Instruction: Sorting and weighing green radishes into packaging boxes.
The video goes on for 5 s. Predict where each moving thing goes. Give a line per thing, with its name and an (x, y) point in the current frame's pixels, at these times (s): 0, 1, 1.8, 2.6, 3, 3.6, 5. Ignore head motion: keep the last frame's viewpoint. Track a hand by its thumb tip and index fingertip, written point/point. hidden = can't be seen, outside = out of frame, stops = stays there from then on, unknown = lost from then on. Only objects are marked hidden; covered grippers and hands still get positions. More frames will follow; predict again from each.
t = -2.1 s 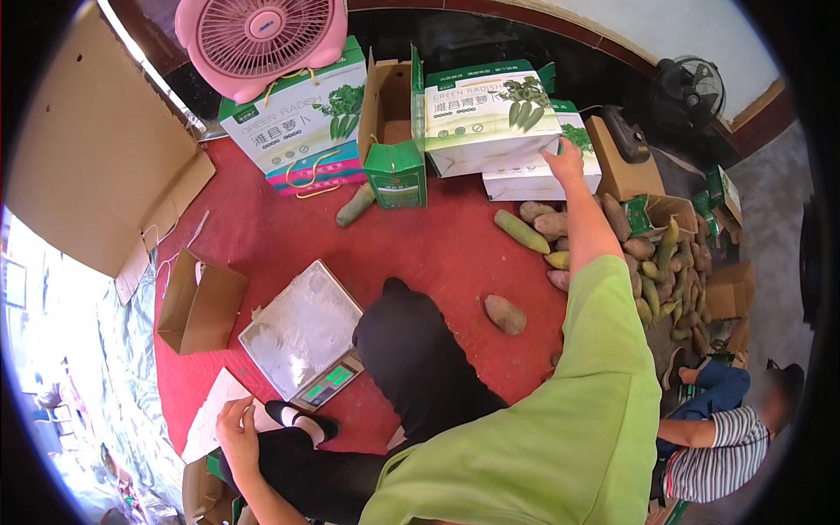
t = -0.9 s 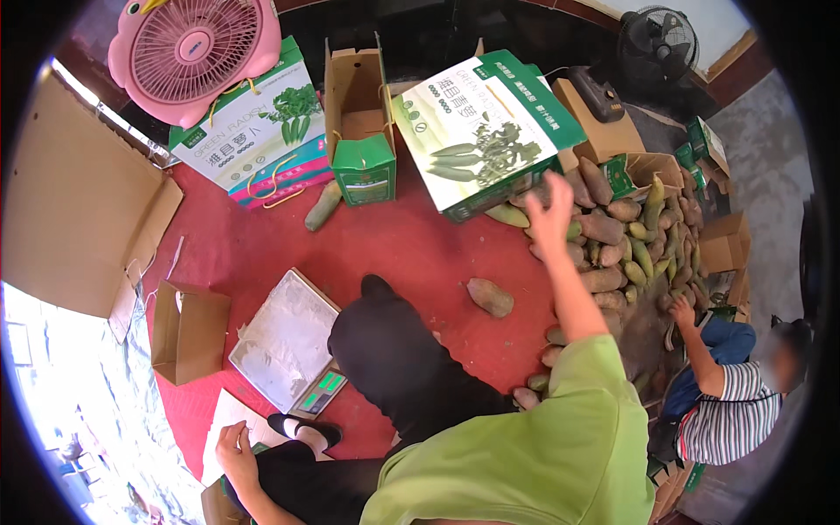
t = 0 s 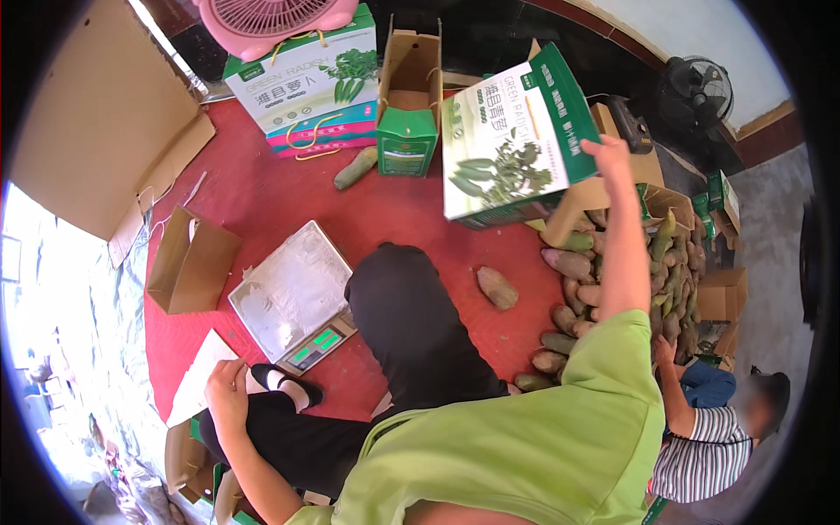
green and white radish packaging box: (518, 139) (216, 262) (260, 295) (268, 290) (267, 287) (262, 296) (273, 284)
plump muddy brown radish: (496, 286) (496, 286) (496, 286) (490, 281) (487, 285) (425, 187) (323, 256)
left hand: (242, 369)/(242, 364) (210, 367)/(167, 346) (223, 372)/(217, 355) (216, 385)/(215, 377) (219, 386)/(216, 375) (223, 394)/(220, 383) (214, 390)/(212, 378)
right hand: (580, 143)/(579, 139) (250, 184)/(241, 176) (328, 240)/(319, 234) (492, 303)/(505, 273) (484, 305)/(501, 285) (438, 222)/(435, 158) (501, 230)/(503, 219)

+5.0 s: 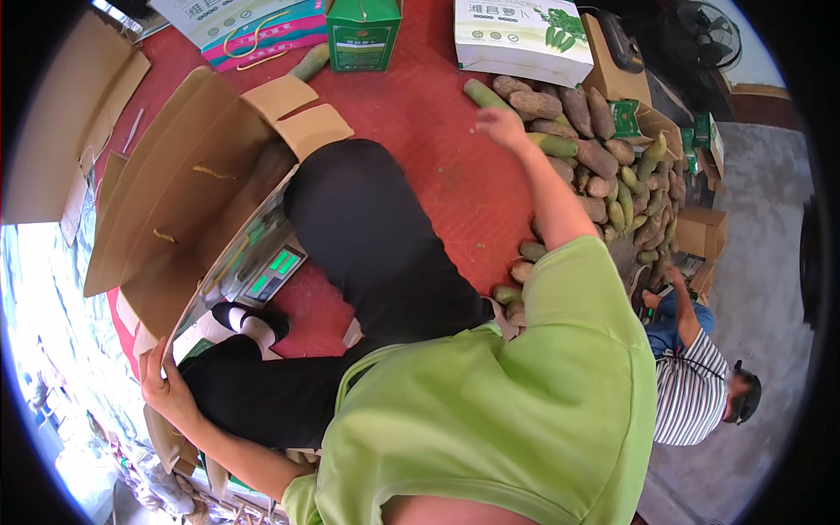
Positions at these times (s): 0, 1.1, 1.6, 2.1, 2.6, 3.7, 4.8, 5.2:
green and white radish packaging box: (210, 210) (212, 234) (222, 232) (218, 228) (188, 223) (186, 216) (195, 220) (211, 219)
long green radish: (487, 98) (485, 110) (442, 147) (400, 67) (188, 244) hidden hidden (266, 222)
tapered purplish brown radish: (542, 166) (542, 166) (542, 166) (542, 166) (542, 166) (542, 168) (496, 200) (467, 154)
left hand: (166, 353)/(161, 340) (165, 378)/(158, 361) (167, 376)/(161, 357) (173, 378)/(165, 352) (174, 370)/(167, 354) (157, 366)/(152, 358) (162, 370)/(158, 357) (179, 369)/(170, 352)
right hand: (474, 127)/(476, 114) (472, 142)/(482, 105) (449, 168)/(451, 136) (392, 98)/(385, 46) (203, 269)/(178, 239) (555, 162)/(573, 161) (495, 226)/(512, 198) (469, 179)/(475, 147)

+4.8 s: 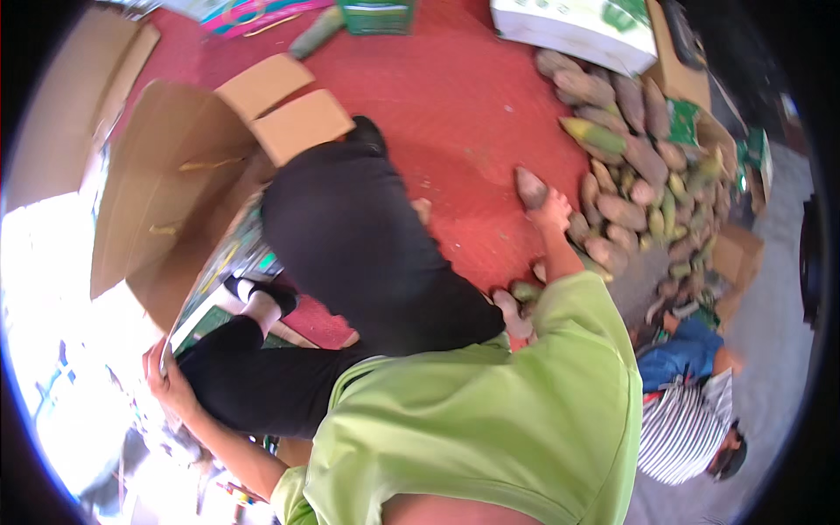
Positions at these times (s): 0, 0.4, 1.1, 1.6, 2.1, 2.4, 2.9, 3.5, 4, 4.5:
green and white radish packaging box: (197, 203) (207, 209) (171, 256) (164, 272) (189, 239) (207, 208) (201, 190) (215, 199) (192, 230) (176, 250)
tapered purplish brown radish: (530, 188) (500, 139) (192, 226) (216, 227) (222, 211) stops
pale muddy radish: (421, 210) (421, 210) (421, 210) (421, 210) (421, 210) (416, 216) (406, 227) (380, 172) (309, 28) (199, 246)
left hand: (166, 353)/(161, 342) (179, 356)/(171, 342) (184, 349)/(173, 339) (185, 350)/(176, 342) (179, 352)/(170, 337) (175, 353)/(167, 336) (164, 345)/(161, 336) (181, 349)/(170, 332) stops
right hand: (526, 216)/(548, 188) (500, 168)/(512, 131) (223, 229)/(204, 188) (234, 227)/(219, 203) (172, 46)/(167, 27) (439, 140)/(432, 112) (419, 221)/(402, 207) (473, 190)/(469, 178) (336, 99)/(330, 19) (218, 252)/(207, 216)

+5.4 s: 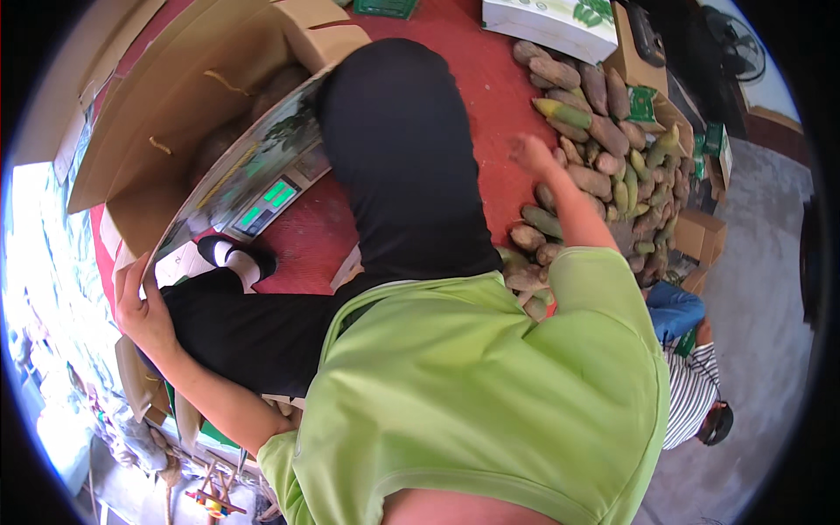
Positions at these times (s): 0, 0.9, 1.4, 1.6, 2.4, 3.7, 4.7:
green and white radish packaging box: (210, 138) (193, 128) (206, 129) (207, 122) (210, 135) stops
left hand: (148, 271)/(144, 255) (145, 271)/(141, 258) (149, 269)/(147, 257) (153, 266)/(150, 254) (157, 272)/(153, 256) (612, 227)/(615, 201) (104, 287)/(86, 273)
right hand: (507, 155)/(508, 143) (467, 258)/(471, 240) (464, 253)/(469, 234) (466, 240)/(472, 222) unknown

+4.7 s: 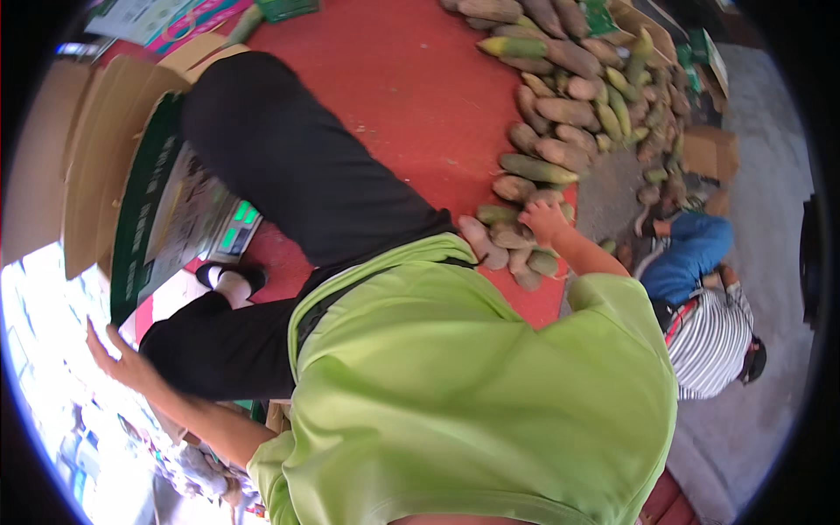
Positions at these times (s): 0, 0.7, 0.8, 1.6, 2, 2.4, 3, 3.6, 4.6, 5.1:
green and white radish packaging box: (142, 184) (133, 202) (135, 203) (135, 222) (141, 220) (147, 224) (151, 222) (154, 218) (143, 225) (146, 226)
muddy dark green radish: (543, 203) (535, 131) (527, 96) (144, 192) hidden hidden hidden hidden hidden hidden
oval brown radish: hidden hidden hidden hidden hidden hidden hidden hidden (137, 101) (164, 147)
left hand: (105, 326)/(90, 319) (135, 302)/(130, 297) (136, 302)/(131, 297) (131, 295)/(128, 292) (131, 293)/(125, 291) (130, 288)/(122, 287) (134, 291)/(125, 289) (134, 290)/(124, 287) (131, 291)/(125, 291) (128, 285)/(119, 285)
right hand: (543, 235)/(525, 220) (528, 132)/(530, 101) (517, 100)/(520, 66) (126, 228)/(109, 213) (130, 99)/(120, 78) (457, 81)/(452, 66) (496, 224)/(495, 205) (510, 227)/(507, 204) (109, 113)/(86, 74) (173, 51)/(164, 27)

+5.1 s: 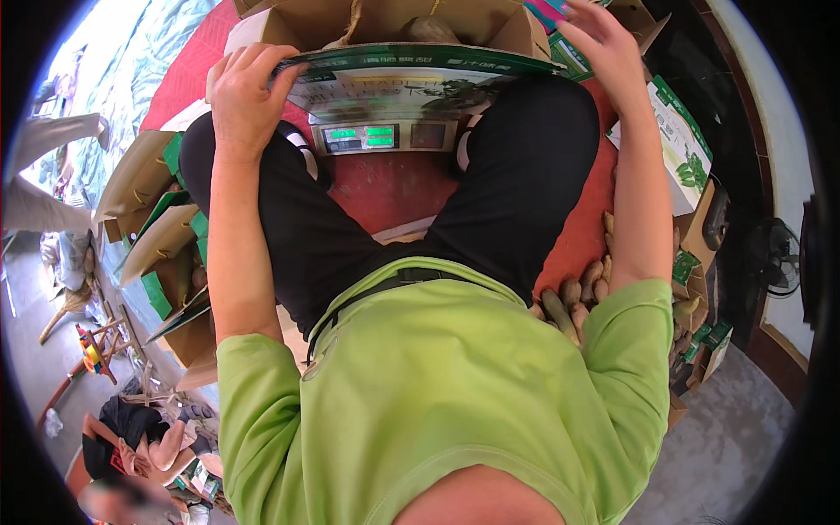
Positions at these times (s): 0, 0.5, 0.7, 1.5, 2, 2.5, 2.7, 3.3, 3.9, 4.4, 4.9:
green and white radish packaging box: (394, 59) (403, 58) (410, 59) (411, 58) (413, 20) (368, 10) (372, 16) (312, 8) (131, 73) (123, 155) (121, 145)
left hand: (302, 59)/(297, 47) (302, 60)/(294, 40) (300, 59)/(295, 40) (293, 62)/(290, 37) (299, 68)/(293, 39) (296, 74)/(293, 53) (305, 70)/(307, 61) (246, 70)/(247, 66) (89, 144)/(86, 145) (104, 232)/(107, 231) (127, 188)/(128, 177)
right hand: (568, 32)/(575, 8) (551, 246)/(555, 236) (529, 278)/(533, 270) (538, 300)/(539, 293) (543, 230)/(542, 220) (581, 31)/(584, 9) outside outside (168, 1)/outside (152, 94)/(153, 96) (298, 50)/(297, 49)

